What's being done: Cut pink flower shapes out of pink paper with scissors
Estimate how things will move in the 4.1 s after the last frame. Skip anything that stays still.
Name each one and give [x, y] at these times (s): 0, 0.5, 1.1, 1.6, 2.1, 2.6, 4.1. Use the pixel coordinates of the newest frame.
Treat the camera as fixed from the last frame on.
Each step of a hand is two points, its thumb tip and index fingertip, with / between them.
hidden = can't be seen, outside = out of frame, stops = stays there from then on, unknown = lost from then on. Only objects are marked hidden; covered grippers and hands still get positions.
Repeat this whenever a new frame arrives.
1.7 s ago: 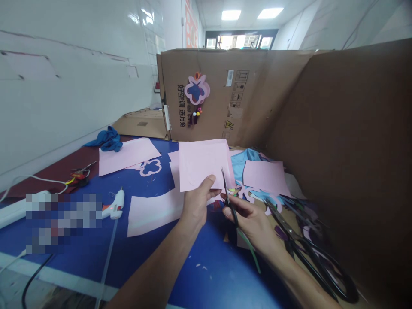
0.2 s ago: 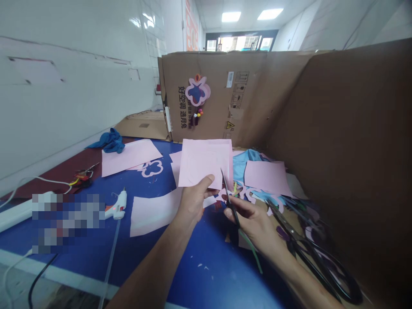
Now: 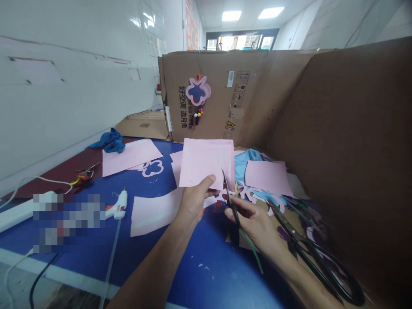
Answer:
folded pink paper sheet with traced outline: [207, 163] [207, 163] [207, 162] [206, 163] [207, 164] [207, 163] [211, 171]
small black scissors: [232, 203] [232, 202] [232, 201] [231, 201] [232, 202] [232, 201] [243, 201]
right hand: [225, 209]/[221, 195] [226, 210]/[222, 194] [226, 210]/[221, 194] [225, 209]/[223, 194] [226, 210]/[222, 194] [227, 209]/[223, 194] [240, 210]/[233, 197]

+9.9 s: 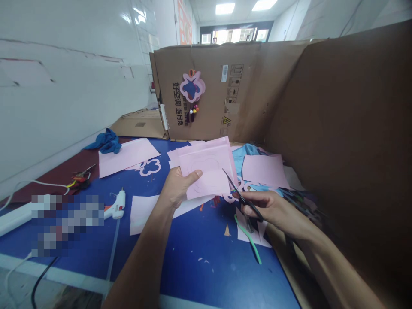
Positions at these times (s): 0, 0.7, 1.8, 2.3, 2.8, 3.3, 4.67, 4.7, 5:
right hand: [241, 207]/[230, 198] [240, 206]/[231, 195] [238, 200]/[230, 186] [239, 200]/[230, 186] [240, 200]/[230, 186] [242, 203]/[232, 192] [240, 200]/[230, 188] stops

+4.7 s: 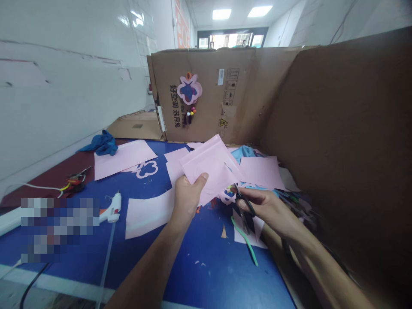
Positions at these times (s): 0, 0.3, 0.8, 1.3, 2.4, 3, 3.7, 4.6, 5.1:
left hand: [208, 173]/[204, 167] [208, 173]/[204, 167] [208, 173]/[206, 170] [208, 173]/[205, 168] [208, 172]/[204, 165] [211, 174]/[207, 170] stops

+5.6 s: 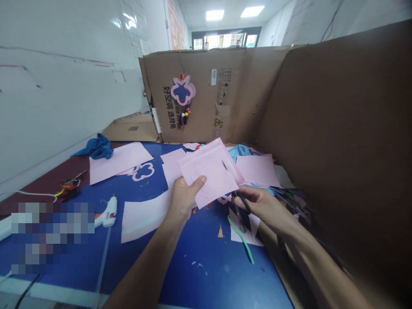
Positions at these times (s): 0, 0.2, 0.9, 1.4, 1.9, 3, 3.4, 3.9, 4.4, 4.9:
folded pink paper sheet with traced outline: [210, 172] [209, 172] [209, 172] [209, 173] [208, 174] [208, 176] [206, 176] stops
right hand: [232, 200]/[222, 191] [231, 201]/[222, 192] [232, 201]/[222, 193] [233, 201]/[223, 193] [233, 202]/[222, 193] [235, 203]/[224, 194] [233, 204]/[223, 194] [231, 205]/[223, 197] [232, 205]/[228, 206] [232, 206]/[224, 198]

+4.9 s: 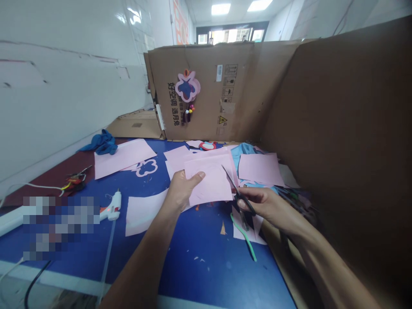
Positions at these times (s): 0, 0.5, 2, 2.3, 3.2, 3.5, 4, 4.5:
folded pink paper sheet with traced outline: [209, 176] [209, 177] [209, 181] [210, 183] [209, 188] stops
left hand: [207, 173]/[205, 169] [206, 174]/[205, 170] [207, 178]/[205, 173] [207, 179]/[205, 177] [209, 183]/[206, 180] stops
right hand: [236, 203]/[227, 195] [236, 203]/[226, 194] [237, 206]/[228, 198] [237, 208]/[229, 198] [238, 209]/[231, 203] stops

